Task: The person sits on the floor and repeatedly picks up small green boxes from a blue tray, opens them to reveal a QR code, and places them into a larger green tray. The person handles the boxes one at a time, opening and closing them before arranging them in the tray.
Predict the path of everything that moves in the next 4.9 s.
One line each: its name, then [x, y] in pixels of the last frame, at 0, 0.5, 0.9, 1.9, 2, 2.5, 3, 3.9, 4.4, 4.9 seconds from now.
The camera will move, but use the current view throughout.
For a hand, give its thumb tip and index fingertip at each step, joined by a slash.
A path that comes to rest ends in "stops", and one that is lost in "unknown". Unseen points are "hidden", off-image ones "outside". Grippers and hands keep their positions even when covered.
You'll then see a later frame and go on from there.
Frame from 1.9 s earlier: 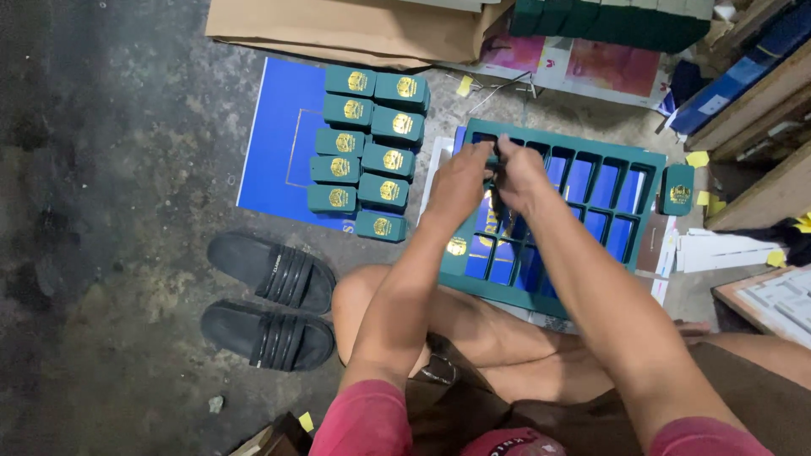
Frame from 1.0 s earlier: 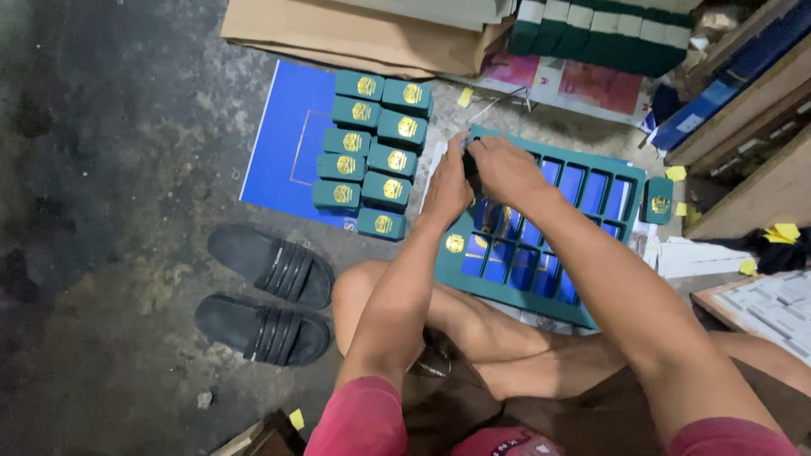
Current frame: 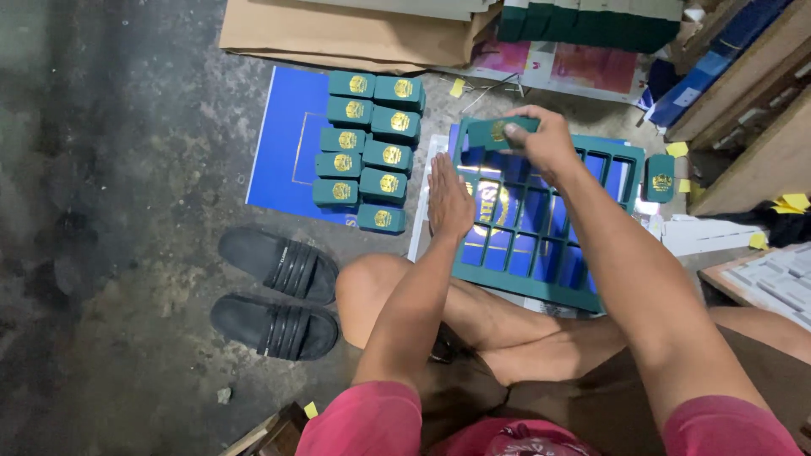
stack of green tags with gold logo: [499, 133] [540, 175] [525, 267] [530, 309] [527, 308] [519, 299] [541, 297] [523, 331] [529, 378] [516, 351]
green grid tray frame: [545, 215] [541, 224] [559, 238] stops
left hand: [460, 177]/[447, 154] [455, 181]/[439, 159] [499, 244]/[510, 241] [530, 296]/[520, 278] [515, 276]/[510, 274] [489, 265]/[503, 289] [510, 279]/[496, 288] [507, 295]/[510, 311] [509, 348]/[511, 386] [503, 321]/[495, 348]
right hand: [502, 129]/[501, 113] [548, 168]/[551, 155] [521, 264]/[534, 230] [529, 325]/[559, 267] [527, 325]/[565, 271] [553, 320]/[536, 288] [549, 308]/[553, 290] [545, 343]/[542, 329] [553, 378]/[544, 381] [547, 355]/[541, 353]

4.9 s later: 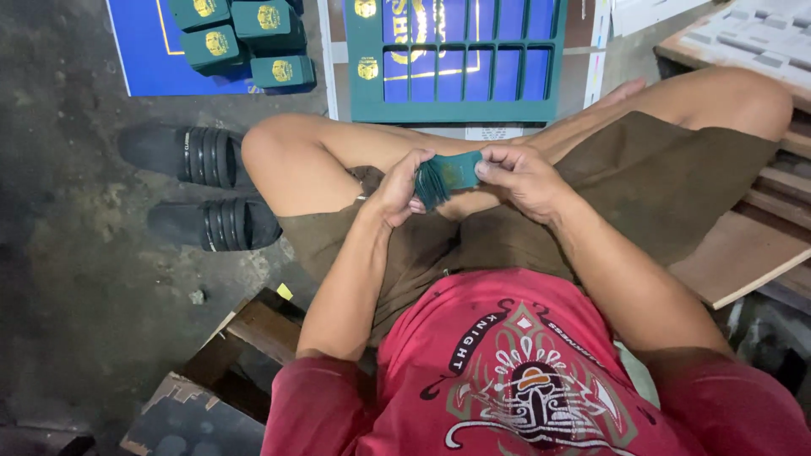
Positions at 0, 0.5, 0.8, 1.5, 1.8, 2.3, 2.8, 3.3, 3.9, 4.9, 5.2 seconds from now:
stack of green tags with gold logo: [447, 176] [445, 173] [454, 175] [450, 163] [448, 165] [462, 181] [460, 186] [460, 188] [461, 185] [462, 173] [464, 173]
left hand: [428, 149]/[427, 180] [433, 131]/[428, 170] [425, 158]/[443, 155] [433, 137]/[422, 134] [430, 131]/[432, 135] [439, 147]/[455, 162] [443, 149]/[457, 163] [450, 150]/[458, 168] [443, 156]/[462, 167] [446, 138]/[442, 163] [448, 132]/[426, 173]
right hand: [478, 170]/[472, 169] [479, 162]/[470, 165] [496, 134]/[458, 149] [454, 172]/[450, 148] [469, 174]/[462, 156] [488, 170]/[482, 166] [490, 175]/[487, 173] [494, 177]/[488, 177] [497, 169]/[491, 174] [491, 166]/[492, 169] [490, 164]/[491, 167]

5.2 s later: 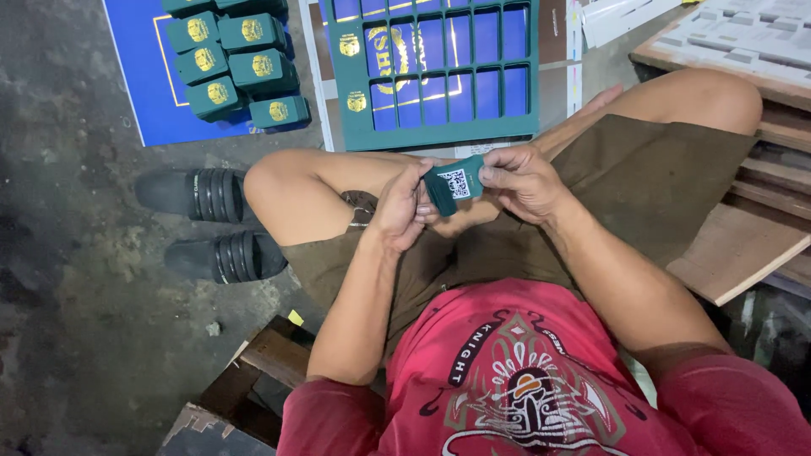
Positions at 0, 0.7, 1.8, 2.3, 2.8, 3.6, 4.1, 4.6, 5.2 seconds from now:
stack of green tags with gold logo: [452, 185] [452, 185] [457, 161] [458, 159] [456, 161] [403, 151] [399, 126] [397, 129] [412, 141]
single green tag with QR code: hidden hidden hidden hidden [458, 151] [477, 78] outside hidden hidden
left hand: [431, 147]/[413, 189] [429, 150]/[430, 180] [418, 161]/[433, 158] [421, 162]/[433, 162] [421, 160]/[434, 160] [377, 147]/[388, 150] [376, 127]/[393, 117] [363, 126]/[390, 117] [374, 135]/[396, 141]
right hand: [479, 173]/[481, 176] [480, 176]/[484, 179] [482, 158]/[484, 143] [484, 155]/[481, 148] [487, 160]/[481, 168] [510, 81]/[512, 75] outside outside outside

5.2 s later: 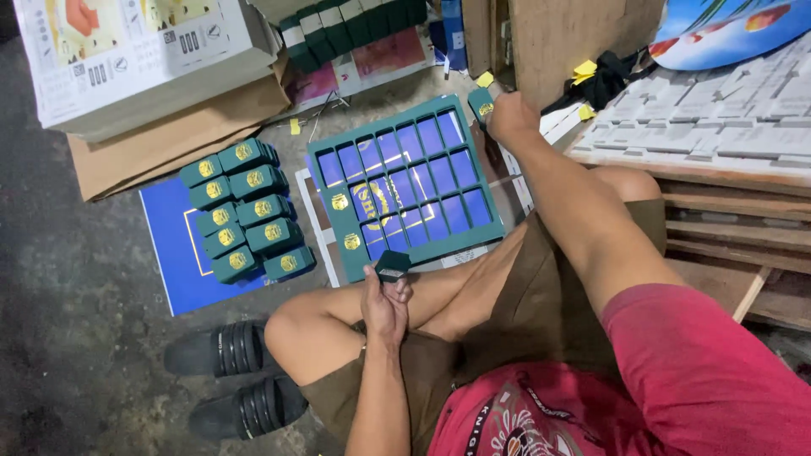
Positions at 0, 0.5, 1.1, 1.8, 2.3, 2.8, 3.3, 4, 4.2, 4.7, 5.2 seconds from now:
stack of green tags with gold logo: [392, 265] [396, 265] [393, 256] [394, 261] [384, 266] [394, 268] [396, 285] [393, 291] [392, 292] [393, 292] [398, 281]
single green tag with QR code: [483, 106] [483, 104] [483, 103] [385, 262] [389, 260] hidden hidden hidden hidden hidden hidden
left hand: [359, 266]/[378, 268] [364, 266]/[382, 267] [366, 257]/[380, 258] [370, 258]/[375, 257] [367, 259]/[376, 253] [375, 255]/[379, 250] [381, 266]/[391, 269] [381, 273]/[387, 280] [381, 273]/[390, 280] [383, 273]/[392, 276] [381, 266]/[391, 268]
right hand: [493, 119]/[503, 117] [497, 120]/[504, 115] [497, 105]/[500, 107] [411, 257]/[412, 257] [400, 277]/[402, 272] [410, 269]/[401, 256] [412, 271]/[409, 271] [412, 271]/[408, 274] [409, 274]/[406, 275] [409, 275]/[403, 274] [409, 267]/[402, 266]

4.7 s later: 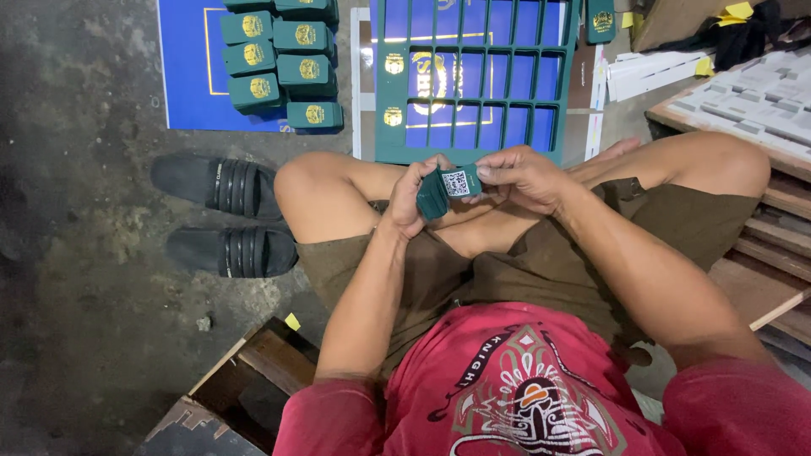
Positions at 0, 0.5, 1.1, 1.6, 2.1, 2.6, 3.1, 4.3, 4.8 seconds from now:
stack of green tags with gold logo: [447, 187] [459, 178] [364, 187] [280, 131] [287, 126] [291, 121] [304, 128] stops
stack of green tags with gold logo: [394, 61] [394, 61] [394, 61] [394, 61] [394, 61] [394, 61] [394, 61] [410, 77] [413, 80]
green grid tray frame: [474, 75] [474, 75] [474, 75] [474, 75] [474, 75] [474, 75] [474, 75] [488, 80] [491, 80]
left hand: [433, 166]/[440, 172] [435, 157]/[445, 163] [358, 185]/[352, 160] [288, 206]/[278, 194] [276, 197]/[273, 186] [301, 192]/[294, 183] [359, 112]/[363, 106] [391, 73]/[392, 78] [389, 71]/[394, 74]
right hand: [472, 175]/[465, 171] [476, 165]/[466, 163] [404, 203]/[399, 176] [312, 148]/[302, 129] [326, 138]/[306, 121] [329, 142]/[311, 120] [412, 76]/[419, 52] [405, 89]/[410, 69] [405, 76]/[426, 71]

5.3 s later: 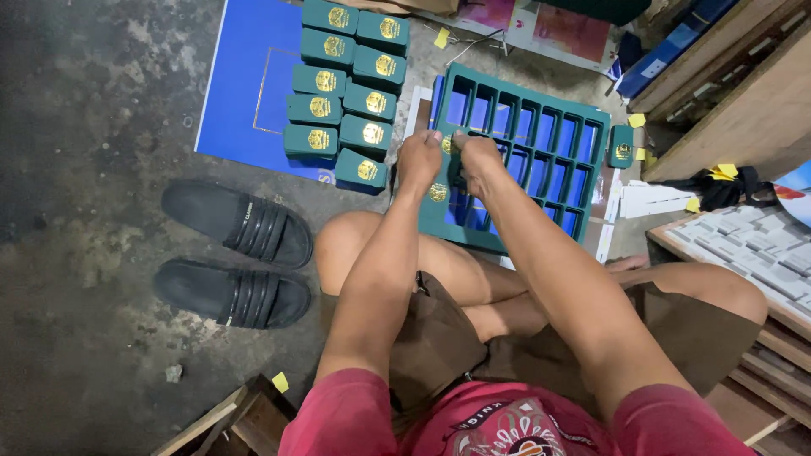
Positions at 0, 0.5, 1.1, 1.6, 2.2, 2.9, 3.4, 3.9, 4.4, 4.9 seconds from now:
stack of green tags with gold logo: [450, 143] [447, 145] [445, 151] [443, 151] [445, 152] [447, 144] [445, 157] [445, 156] [426, 158] [437, 157]
left hand: [435, 132]/[439, 135] [439, 129]/[435, 135] [435, 130]/[434, 139] [440, 129]/[438, 140] [437, 128]/[425, 130] [447, 153]/[438, 131] [452, 163]/[450, 145] [449, 165]/[443, 153] [426, 176]/[415, 161] [427, 186]/[411, 171]
right hand: [455, 127]/[467, 138] [457, 131]/[455, 133] [459, 136]/[453, 140] [457, 137]/[453, 141] [459, 137]/[454, 135] [469, 118]/[445, 126] [461, 128]/[449, 133] [455, 166]/[470, 115] [436, 168]/[440, 148] [437, 162]/[442, 155]

